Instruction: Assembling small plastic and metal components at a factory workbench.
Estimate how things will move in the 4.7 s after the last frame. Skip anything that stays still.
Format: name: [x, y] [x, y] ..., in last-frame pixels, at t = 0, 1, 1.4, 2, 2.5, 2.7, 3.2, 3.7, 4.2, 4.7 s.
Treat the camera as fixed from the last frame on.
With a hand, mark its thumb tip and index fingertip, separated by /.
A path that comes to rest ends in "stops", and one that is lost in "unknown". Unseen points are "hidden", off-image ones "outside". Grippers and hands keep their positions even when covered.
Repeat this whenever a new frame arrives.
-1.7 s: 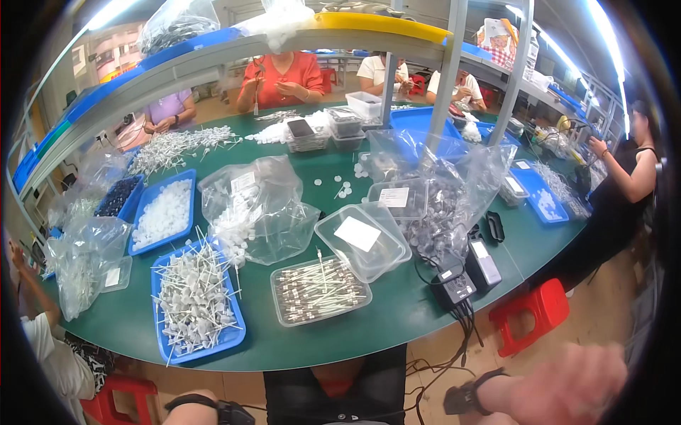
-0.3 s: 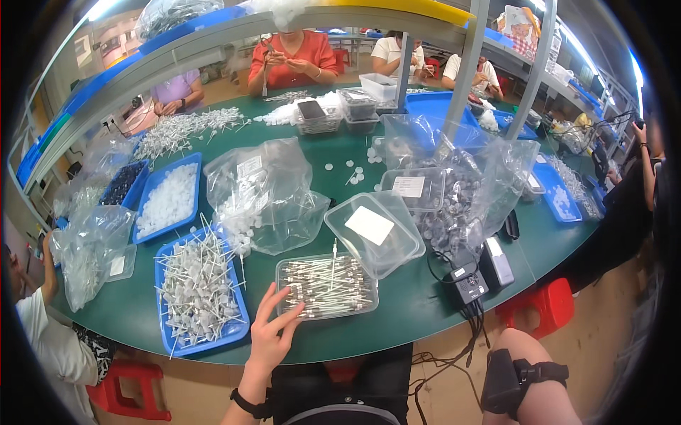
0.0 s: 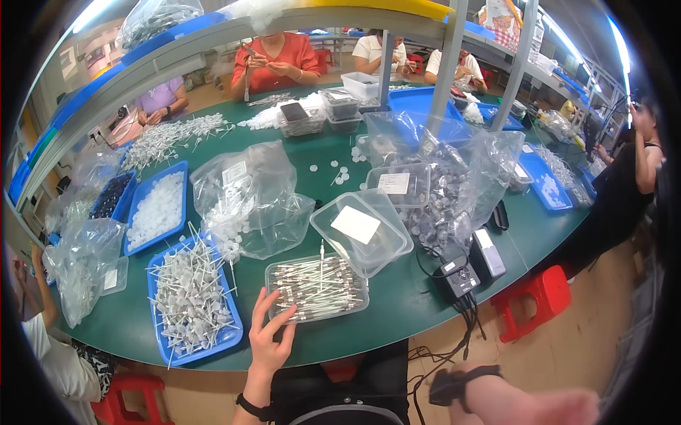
empty clear container with labelled lid: [361, 231] [361, 231] [361, 231] [361, 231] [361, 231] [361, 231] [361, 231] [368, 221] [382, 217] [382, 217]
left hand: [292, 324]/[295, 310] [292, 329]/[273, 295] [202, 350]/[206, 331] unknown

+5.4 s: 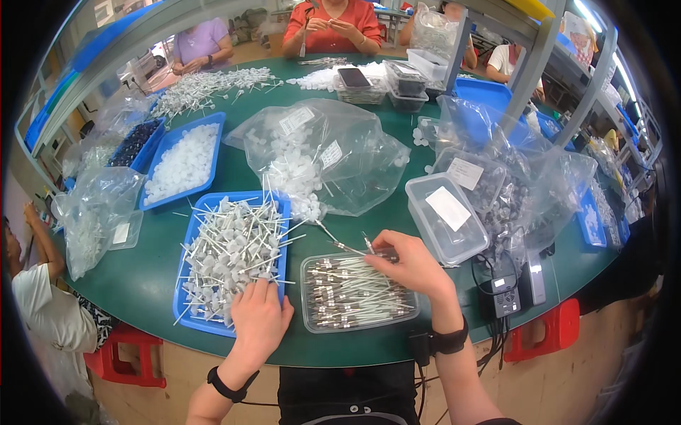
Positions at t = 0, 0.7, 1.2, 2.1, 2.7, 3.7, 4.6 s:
clear box of short metal-tipped cables: [358, 292] [358, 292] [358, 292] [358, 292] [358, 292] [369, 290] [403, 270]
blue tray of grey-capped cables: [234, 261] [260, 258] [260, 263] [260, 263] [260, 263] [260, 263] [254, 257]
clear plastic bag of white caps: [317, 158] [317, 158] [323, 150] [328, 142] [323, 156] stops
short white cable with metal tips: [350, 250] [366, 254] [362, 254] [359, 254] [359, 254] hidden hidden
short white cable with grey cap: [327, 232] [327, 232] [327, 232] [327, 232] [327, 232] [394, 215] hidden
left hand: [282, 302]/[275, 295] [299, 302]/[291, 292] [313, 211]/[318, 192] [336, 191]/[336, 188] [298, 228]/[300, 222] [329, 331]/[343, 309] [289, 327]/[275, 301]
right hand: [371, 258]/[380, 251] [384, 267]/[397, 258] [378, 266]/[389, 259] [377, 266]/[387, 259] [376, 270]/[377, 258] [404, 232]/[402, 229] [335, 314]/[329, 274]

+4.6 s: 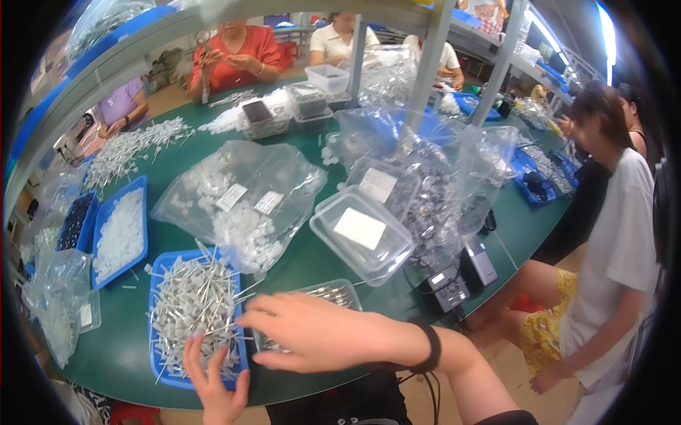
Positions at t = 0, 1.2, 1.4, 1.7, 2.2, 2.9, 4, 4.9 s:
clear box of short metal-tipped cables: [319, 303] [308, 321] [308, 321] [306, 321] [287, 318] stops
blue tray of grey-capped cables: [196, 317] [200, 315] [200, 316] [204, 315] [186, 307] stops
empty blue plastic tray: [410, 125] [410, 125] [410, 125] [410, 125] [410, 125] [416, 120] [407, 114] [403, 95]
left hand: [244, 372]/[224, 352] [250, 377]/[224, 362] [256, 380]/[228, 364] [260, 384]/[232, 365] [252, 380]/[220, 360] [234, 376]/[208, 363] [242, 373]/[212, 357] [244, 373]/[215, 358]
right hand: [267, 356]/[252, 322] [358, 323]/[361, 295] [355, 323]/[353, 297] [348, 327]/[351, 303] [520, 201]/[513, 214] [462, 172]/[456, 173] [431, 117]/[434, 115] [439, 69]/[437, 69]

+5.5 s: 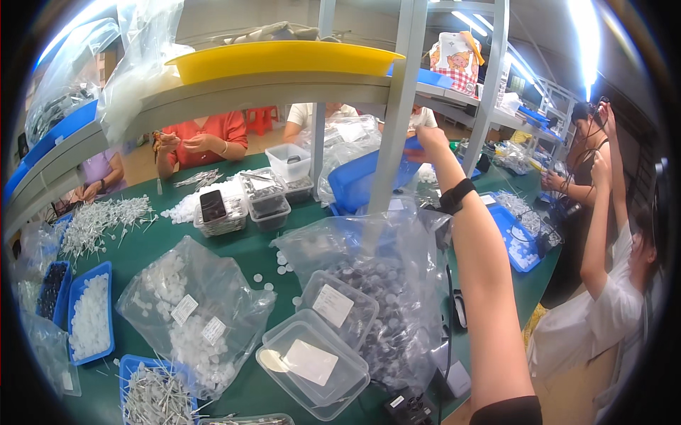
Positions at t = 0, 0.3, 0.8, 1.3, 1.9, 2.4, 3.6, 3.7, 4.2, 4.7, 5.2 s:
clear plastic bag of white caps: [195, 313] [195, 313] [195, 313] [195, 313] [195, 313] hidden [183, 311] [180, 310] [179, 322] [171, 310] [156, 317]
empty blue plastic tray: [372, 175] [398, 180] [437, 184] [521, 189] [564, 362] [282, 419] [307, 315] [294, 314] [242, 298] [239, 292] [262, 306]
left hand: outside outside outside outside outside outside [228, 354]/[227, 340] [227, 359]/[223, 343] [204, 367]/[192, 347] [140, 320]/[143, 317] [125, 333]/[123, 324]
right hand: [415, 129]/[412, 137] [456, 152]/[453, 158] [480, 143]/[480, 155] [579, 151]/[576, 151] unknown

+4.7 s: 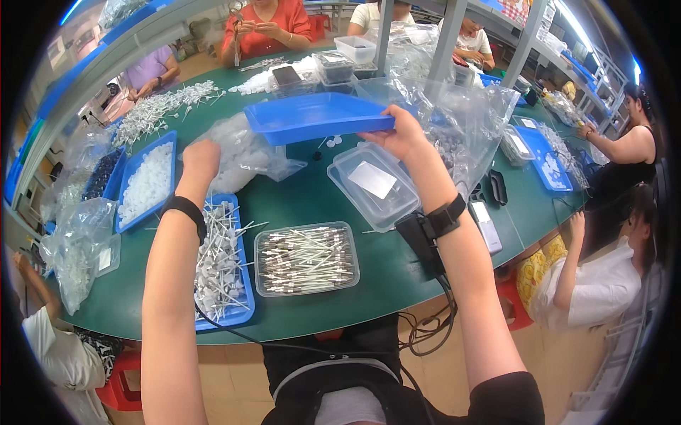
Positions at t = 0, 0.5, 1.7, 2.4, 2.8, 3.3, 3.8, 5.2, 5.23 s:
clear plastic bag of white caps: [238, 154] [223, 160] [217, 160] stops
empty clear container with labelled lid: [373, 185] [373, 185] [376, 204] [376, 210] [376, 222] [374, 218] [391, 197] [506, 211] [504, 210]
empty blue plastic tray: [318, 117] [330, 138] [309, 138] [310, 145] [311, 151] stops
left hand: [208, 160]/[210, 160] [191, 171]/[190, 165] [294, 192]/[310, 174] [297, 205]/[310, 187] [300, 211]/[305, 198] [301, 209]/[301, 193] [380, 252]/[416, 200] [346, 343]/[354, 329] [344, 342]/[352, 328]
right hand: [382, 112]/[377, 114] [386, 132]/[382, 136] [363, 202]/[375, 163] [366, 195]/[383, 168] [379, 173]/[386, 168] [383, 196]/[391, 187] [397, 174]/[398, 163] [518, 209]/[520, 182] [517, 206]/[519, 180]

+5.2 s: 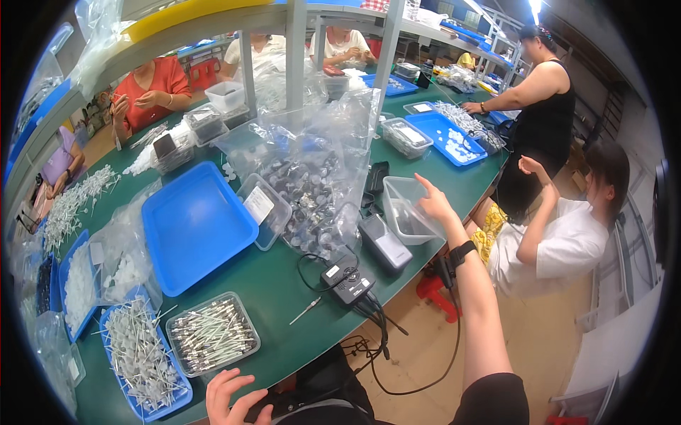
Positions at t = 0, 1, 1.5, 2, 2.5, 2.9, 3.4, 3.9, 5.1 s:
empty blue plastic tray: [198, 226] [198, 226] [198, 226] [198, 226] [198, 226] [198, 226] [194, 227] [192, 239] [205, 248]
left hand: [266, 405]/[263, 394] [252, 381]/[229, 367] [244, 375]/[212, 360] [238, 373]/[196, 358] [233, 375]/[195, 359] [232, 377]/[200, 359] [214, 391]/[195, 379] [195, 384]/[185, 367] [294, 343]/[290, 342]
right hand: [424, 201]/[418, 173] [460, 233]/[458, 224] [356, 348]/[350, 334] [261, 350]/[258, 321] [266, 329]/[259, 304] [269, 321]/[260, 308] [222, 268]/[218, 256] [212, 287]/[214, 278] [282, 329]/[283, 327]

